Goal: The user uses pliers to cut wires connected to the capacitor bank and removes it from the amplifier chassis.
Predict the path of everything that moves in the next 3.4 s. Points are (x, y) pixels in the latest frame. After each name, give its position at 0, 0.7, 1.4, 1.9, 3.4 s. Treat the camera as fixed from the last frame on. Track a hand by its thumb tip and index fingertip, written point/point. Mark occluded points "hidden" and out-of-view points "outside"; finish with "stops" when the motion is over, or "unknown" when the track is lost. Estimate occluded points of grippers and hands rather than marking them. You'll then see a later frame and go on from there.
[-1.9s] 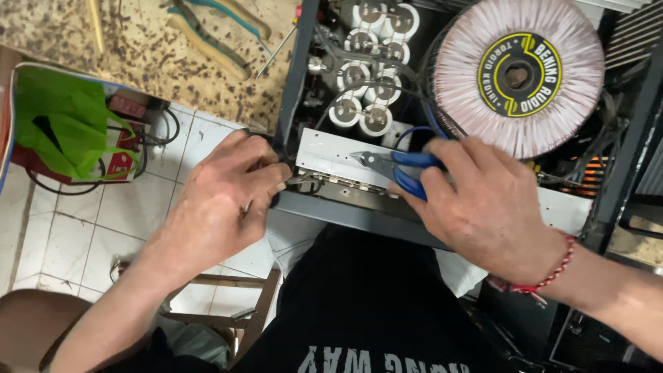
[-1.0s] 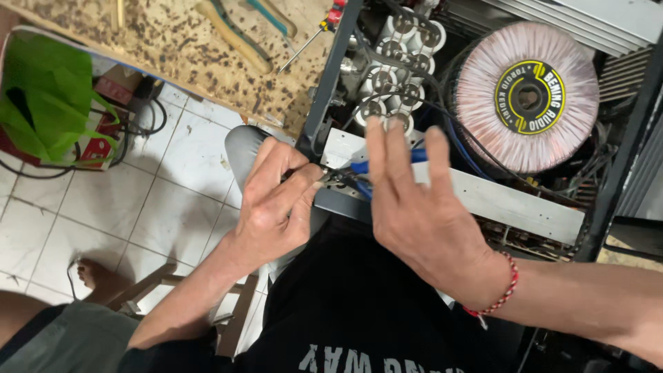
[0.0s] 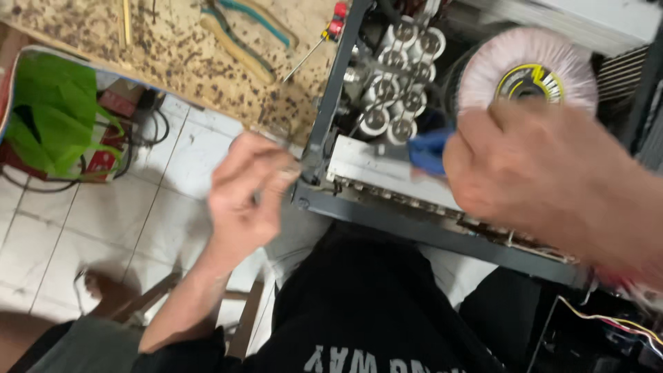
blue-handled wire cutters: (427, 152) (389, 167) (408, 172) (401, 180) (508, 153)
grey cable: (300, 171) (333, 126) (334, 166) hidden (342, 161)
left hand: (291, 164)/(298, 162) (310, 125)/(331, 132) (311, 147)/(331, 133) (359, 133)/(367, 129) (506, 48)/(509, 64)
right hand: (448, 161)/(499, 162) (390, 201)/(419, 162) (390, 192)/(435, 176) (388, 195)/(436, 180) (519, 163)/(548, 150)

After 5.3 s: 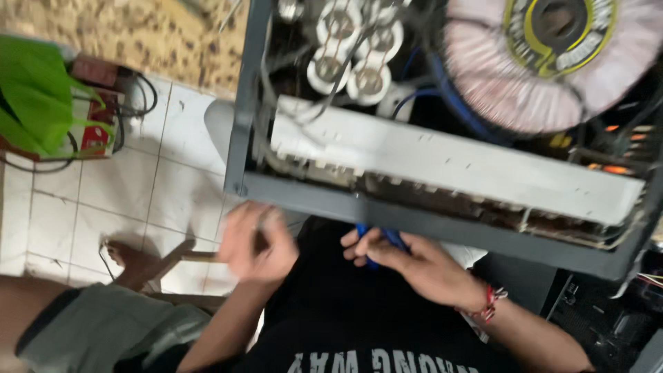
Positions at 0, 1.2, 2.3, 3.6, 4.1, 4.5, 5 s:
blue-handled wire cutters: (375, 238) (337, 221) (344, 240) (656, 201) outside outside outside
left hand: (262, 214)/(262, 210) (292, 195)/(285, 199) (287, 200)/(285, 198) (411, 193)/(446, 147) (419, 184)/(456, 141) (437, 201)/(457, 152) (555, 226)/(650, 199)
right hand: (370, 249)/(356, 256) (334, 245)/(324, 243) (341, 249)/(334, 272) (625, 212)/outside outside outside outside

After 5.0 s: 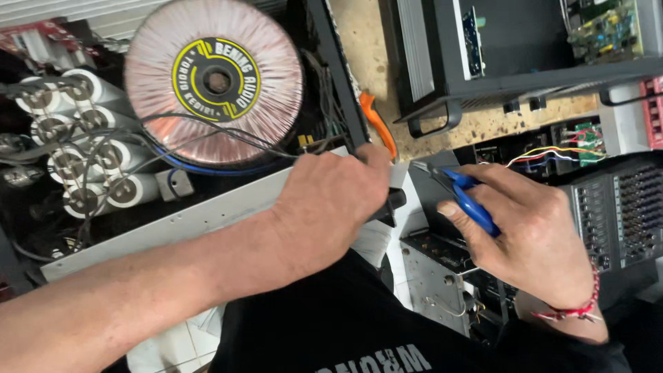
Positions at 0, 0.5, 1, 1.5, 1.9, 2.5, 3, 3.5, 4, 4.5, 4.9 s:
blue-handled wire cutters: (461, 192) (403, 209) (391, 202) (383, 203) (381, 201) (384, 206) (376, 202) (385, 199) (377, 207) (378, 203) (378, 213)
dark grey cable: (327, 109) (337, 159) (330, 166) (339, 164) (333, 170) (324, 178) (336, 160) (331, 153) (328, 155) (322, 138) (320, 138)
left hand: (324, 207)/(361, 155) (329, 187)/(337, 172) (320, 194)/(326, 173) (322, 188)/(332, 159) (346, 179)/(348, 145) (322, 164)/(320, 155) (326, 182)/(336, 162) (333, 180)/(330, 158) (334, 182)/(333, 159) (326, 162)/(320, 146) (318, 166)/(310, 144)
right hand: (444, 210)/(465, 201) (405, 224)/(434, 218) (429, 208)/(431, 227) (403, 213)/(423, 223) (413, 222)/(416, 226) (369, 227)/(413, 232) (391, 221)/(413, 218) (387, 227)/(421, 213) (362, 242)/(418, 230) (416, 207)/(424, 226) (382, 238)/(417, 237)

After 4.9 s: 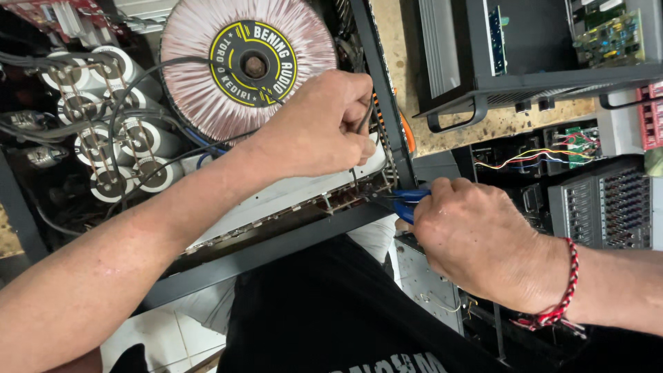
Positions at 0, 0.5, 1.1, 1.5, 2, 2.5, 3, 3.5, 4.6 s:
blue-handled wire cutters: (405, 202) (392, 202) (539, 137) (522, 162) (397, 250) (401, 247) (400, 248) (390, 243) (361, 230)
dark grey cable: (362, 124) (361, 124) hidden hidden hidden (308, 122) stops
left hand: (358, 152)/(354, 130) (359, 151)/(347, 125) (286, 77)/(278, 104) (402, 136)/(356, 139) (397, 123)/(394, 133) (360, 230)/(378, 215) (356, 228)/(366, 205) (369, 217)/(363, 203) (343, 246)/(352, 258)
right hand: (410, 227)/(445, 226) (426, 222)/(437, 220) (509, 163)/(489, 165) (492, 179)/(472, 176) (377, 249)/(386, 257) (391, 240)/(396, 250) (387, 237)/(394, 252) (378, 233)/(389, 250) (345, 232)/(357, 251)

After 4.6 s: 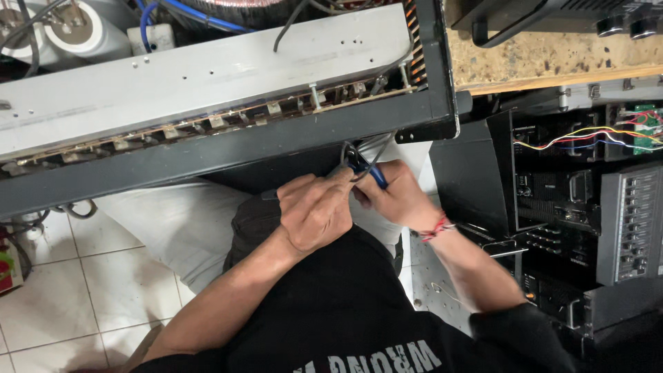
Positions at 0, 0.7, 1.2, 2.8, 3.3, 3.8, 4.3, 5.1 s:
blue-handled wire cutters: (368, 168) (521, 158) (539, 114) hidden outside stops
aluminium heatsink bar with circuit board: (202, 83) (202, 83) (202, 83) (202, 83) (202, 83) (202, 83) (211, 74) (235, 33)
left hand: (340, 178)/(350, 192) (408, 202)/(471, 155) outside outside outside (304, 39)/outside (266, 113)/(243, 37) (268, 65)/(247, 8)
right hand: (349, 178)/(362, 205) (498, 168)/(481, 168) (524, 112)/(498, 115) outside (412, 36)/(400, 35) outside unknown

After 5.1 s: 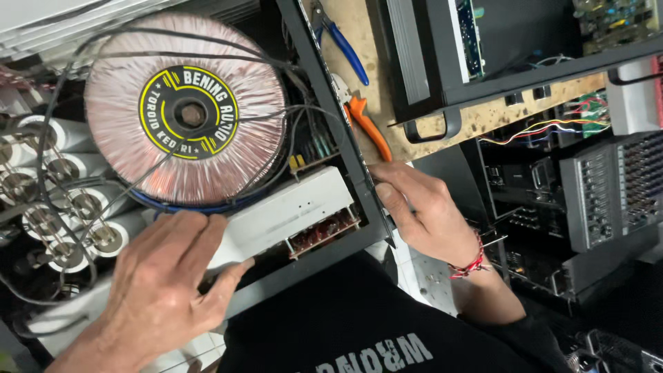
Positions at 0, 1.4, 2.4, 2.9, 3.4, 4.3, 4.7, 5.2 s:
orange-handled pliers: (363, 119) (363, 119) (363, 119) (363, 119) (363, 119) (379, 141) (391, 169) (429, 218)
aluminium heatsink bar with circuit board: (223, 243) (200, 258) (241, 240) (221, 238) (212, 247) (225, 247) (226, 240) (211, 243)
left hand: (249, 258)/(227, 228) (254, 257)/(195, 229) (275, 251)/(237, 233) (251, 245)/(211, 225) (243, 260)/(185, 245) (253, 254)/(206, 234) (254, 248)/(206, 228) (250, 249)/(198, 235)
right hand: (383, 189)/(369, 176) (291, 246)/(317, 256) (362, 175)/(359, 156) (402, 126)/(387, 118) (390, 165)/(380, 133) (394, 177)/(399, 144) (429, 180)/(415, 176) (451, 222)/(441, 214)

